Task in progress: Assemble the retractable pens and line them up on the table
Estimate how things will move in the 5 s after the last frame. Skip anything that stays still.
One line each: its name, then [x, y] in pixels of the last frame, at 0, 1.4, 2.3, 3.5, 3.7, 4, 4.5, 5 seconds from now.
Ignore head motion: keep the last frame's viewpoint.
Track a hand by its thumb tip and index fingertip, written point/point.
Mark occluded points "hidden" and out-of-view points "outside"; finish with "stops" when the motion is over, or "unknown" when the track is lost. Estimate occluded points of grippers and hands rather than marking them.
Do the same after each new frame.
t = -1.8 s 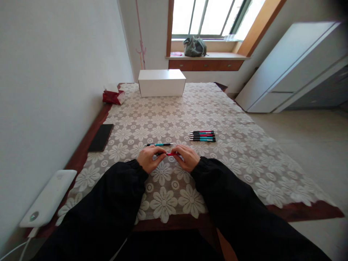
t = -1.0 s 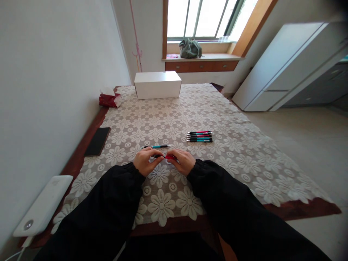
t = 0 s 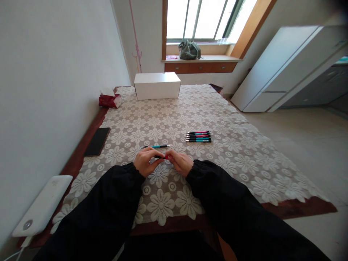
red retractable pen: [166, 157] [167, 156] [167, 155] [167, 151] [166, 150] [164, 147] [167, 149] [168, 153]
left hand: [164, 160]/[164, 159] [163, 158]/[164, 156] [161, 156]/[161, 154] [160, 154]/[159, 151] [157, 151]/[158, 149] [155, 150]/[154, 147] [159, 154]/[157, 153] [160, 155]/[159, 154]
right hand: [168, 159]/[165, 157] [167, 157]/[167, 158] [168, 155]/[169, 157] [171, 152]/[172, 151] [172, 152]/[172, 149] [174, 148]/[174, 146] [178, 144]/[174, 139] [173, 153]/[172, 153]

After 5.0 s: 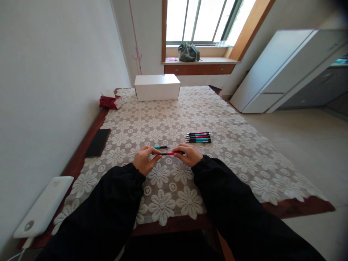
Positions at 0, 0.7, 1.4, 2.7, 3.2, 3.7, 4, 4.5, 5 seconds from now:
red retractable pen: [169, 154] [195, 144] hidden [201, 144] stops
teal retractable pen (barrel): [157, 147] [156, 147] [160, 148] [165, 157] stops
black pen grip section: [164, 147] [163, 147] [167, 144] [160, 157] stops
left hand: [160, 155]/[159, 154] [153, 153]/[155, 145] [155, 152]/[156, 150] [163, 160]/[162, 157] [162, 159]/[160, 163] [163, 159]/[162, 160] [164, 162]/[163, 158] [162, 157]/[160, 163] [163, 159]/[161, 163]
right hand: [173, 154]/[172, 154] [195, 145]/[195, 144] [190, 144]/[191, 145] [168, 159]/[166, 158] [166, 161]/[166, 161] stops

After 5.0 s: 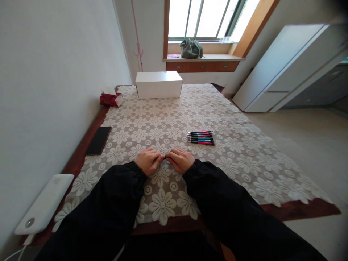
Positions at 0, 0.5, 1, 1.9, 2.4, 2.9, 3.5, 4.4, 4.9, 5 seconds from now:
teal retractable pen (barrel): [167, 157] [172, 154] [177, 150] [186, 147] [186, 147] [186, 147] hidden hidden [178, 151] [178, 150]
black pen grip section: [163, 156] [162, 154] [159, 152] [158, 152] [154, 150] hidden hidden hidden hidden [154, 150]
left hand: [163, 158]/[161, 162] [161, 156]/[162, 155] [158, 154]/[161, 154] [156, 154]/[161, 154] [152, 152]/[156, 150] [161, 157]/[161, 157] [159, 157]/[159, 158] [157, 155]/[160, 156] [157, 160]/[164, 155] [157, 161]/[165, 155]
right hand: [166, 159]/[165, 158] [171, 155]/[169, 155] [178, 152]/[175, 151] [172, 155]/[172, 157] [173, 155]/[173, 156] [172, 156]/[171, 158] [172, 157]/[173, 157] [173, 156]/[172, 156] [177, 152]/[174, 153] [182, 149]/[177, 150]

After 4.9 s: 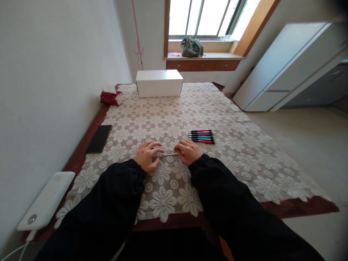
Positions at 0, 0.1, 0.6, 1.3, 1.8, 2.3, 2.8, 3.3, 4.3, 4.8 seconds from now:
left hand: [157, 159]/[164, 154] [158, 160]/[165, 154] [159, 160]/[166, 155] [163, 163]/[168, 154] [163, 163]/[168, 154] [165, 165]/[169, 154] [163, 161]/[166, 156] [160, 159]/[162, 157] [158, 158]/[162, 151] [159, 156]/[162, 151]
right hand: [178, 150]/[175, 152] [182, 148]/[178, 148] [181, 147]/[179, 147] [176, 149]/[174, 150] [180, 146]/[177, 147] [175, 152]/[173, 151] [173, 155]/[172, 155] [173, 154]/[173, 155] [173, 156]/[168, 155] [172, 155]/[171, 156]

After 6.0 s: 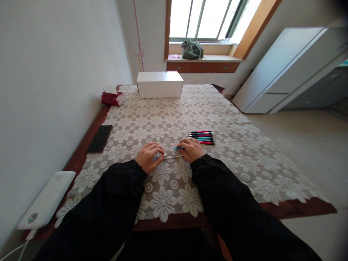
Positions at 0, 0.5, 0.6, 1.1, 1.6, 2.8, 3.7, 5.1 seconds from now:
teal retractable pen (barrel): [178, 149] [171, 153] [170, 155] [170, 160] [181, 144] [187, 147] stops
white pen ink refill: [172, 157] [169, 157] [169, 158] [165, 159] [173, 157] [168, 157] [168, 156] [170, 152]
left hand: [164, 156]/[164, 156] [164, 157]/[164, 157] [165, 157]/[164, 157] [168, 162]/[161, 158] [162, 153]/[161, 154] [159, 158]/[160, 158] [160, 158]/[160, 158] [159, 153]/[161, 153]
right hand: [178, 149]/[177, 149] [171, 155]/[168, 155] [171, 156]/[168, 155] [170, 159]/[167, 160] [181, 145]/[180, 137] [174, 156]/[173, 157] [174, 156]/[173, 157] [174, 153]/[174, 155]

